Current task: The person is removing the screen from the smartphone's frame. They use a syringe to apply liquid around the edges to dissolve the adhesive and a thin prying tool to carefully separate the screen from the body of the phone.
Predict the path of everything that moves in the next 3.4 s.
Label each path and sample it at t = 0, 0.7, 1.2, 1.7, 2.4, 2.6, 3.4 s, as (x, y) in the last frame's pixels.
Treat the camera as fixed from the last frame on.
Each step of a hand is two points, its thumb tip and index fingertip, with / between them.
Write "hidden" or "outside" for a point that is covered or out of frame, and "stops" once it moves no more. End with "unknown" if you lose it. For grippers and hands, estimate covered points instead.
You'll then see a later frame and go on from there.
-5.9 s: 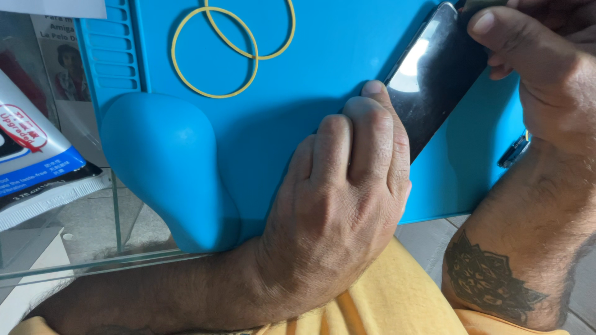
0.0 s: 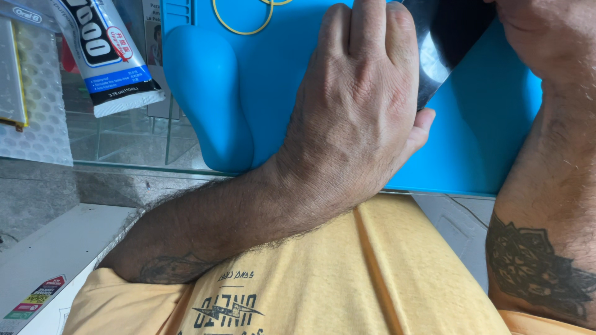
black smartphone: (447, 39) (446, 33) (451, 33) (432, 74) (415, 88) hidden hidden
thin metal prying tool: hidden hidden hidden outside hidden hidden (478, 57)
left hand: (435, 104)/(388, 18) (435, 106)/(392, 11) (438, 108)/(397, 7) (386, 88)/(373, 40) (376, 120)/(378, 43) unknown

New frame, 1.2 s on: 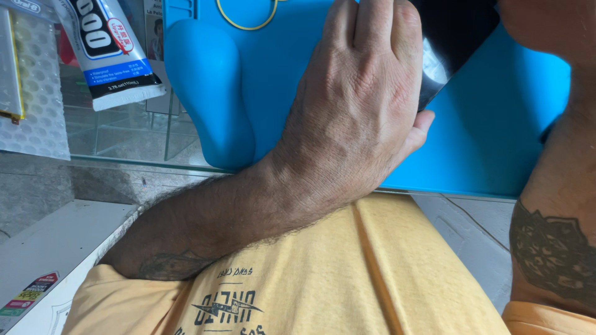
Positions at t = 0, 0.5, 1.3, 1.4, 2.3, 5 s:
black smartphone: (449, 33) (430, 74) (412, 88) hidden hidden hidden
thin metal prying tool: hidden outside hidden hidden (472, 58) hidden
left hand: (434, 108)/(395, 5) (384, 87)/(372, 39) (373, 119)/(376, 41) unknown

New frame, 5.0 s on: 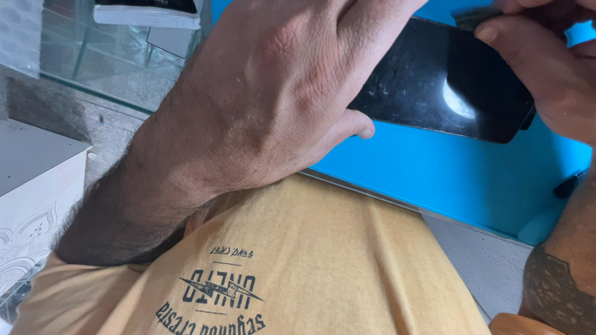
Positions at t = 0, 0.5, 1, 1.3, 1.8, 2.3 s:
black smartphone: hidden hidden (432, 84) (422, 84) (410, 78) (412, 77)
thin metal prying tool: hidden (464, 7) (453, 8) (460, 20) (452, 10) (441, 9)

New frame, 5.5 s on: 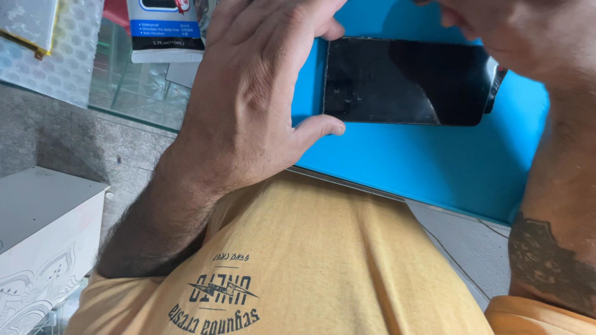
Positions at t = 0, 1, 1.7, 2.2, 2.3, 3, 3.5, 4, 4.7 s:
black smartphone: (408, 82) (454, 114) (435, 124) (421, 120) (430, 124) (443, 112) (448, 109) (494, 120) (465, 116)
left hand: (348, 139)/outside (426, 143)/(502, 75) (491, 91)/(495, 91) (474, 91)/(493, 73) (469, 106)/(495, 77) (420, 143)/(478, 73) (409, 124)/(486, 66) (462, 162)/(525, 82) (496, 219)/outside
right hand: (471, 23)/(463, 11) (465, 138)/(482, 130) (432, 139)/(469, 132) (434, 140)/(469, 135) (437, 142)/(472, 135) (428, 139)/(468, 132) (430, 140)/(470, 129) (458, 159)/(507, 137) (473, 144)/(487, 152)

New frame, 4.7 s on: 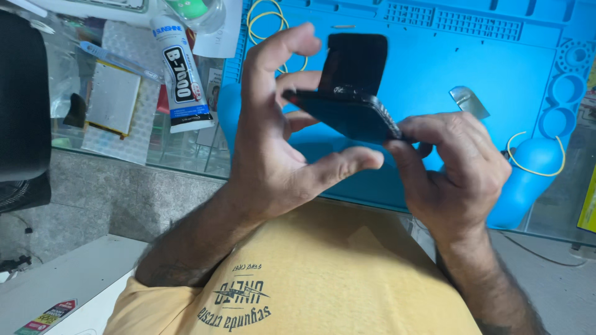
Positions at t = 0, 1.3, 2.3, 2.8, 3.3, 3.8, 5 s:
black smartphone: (346, 107) (373, 128) (381, 145) (385, 145) (363, 129) (340, 124) (356, 67)
thin metal prying tool: (468, 101) (468, 101) (468, 101) (468, 101) (468, 101) (470, 104) (466, 25)
left hand: (371, 162)/(298, 30) (406, 178)/(408, 69) (412, 189)/(416, 90) (415, 189)/(413, 89) (386, 192)/(362, 54) (359, 193)/(350, 54) (320, 134)/(408, 22)
right hand: (389, 131)/(403, 134) (413, 160)/(405, 163) (408, 169)/(412, 172) (415, 175)/(415, 172) (470, 108)/(472, 105) (467, 125)/(492, 87) (444, 18)/(466, 12)

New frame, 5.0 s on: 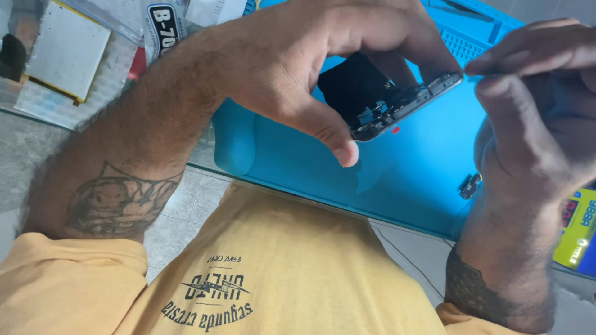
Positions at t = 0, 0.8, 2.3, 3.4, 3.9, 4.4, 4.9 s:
black smartphone: (396, 104) (397, 99) (408, 107) (411, 120) (409, 121) (400, 127) (397, 132)
thin metal prying tool: (484, 74) (506, 49) (487, 78) (501, 89) (492, 95) (469, 105) hidden
left hand: (350, 167)/(451, 69) (347, 161)/(439, 65) (365, 168)/(441, 74) (368, 175)/(446, 91) (361, 178)/(445, 91) (353, 185)/(440, 92) (354, 188)/(439, 99)
right hand: (466, 63)/(485, 62) (511, 69)/(492, 43) (450, 87)/(462, 82) (466, 94)/(469, 90) (459, 99)/(468, 97) (452, 84)/(467, 100) (469, 86)/(463, 101)

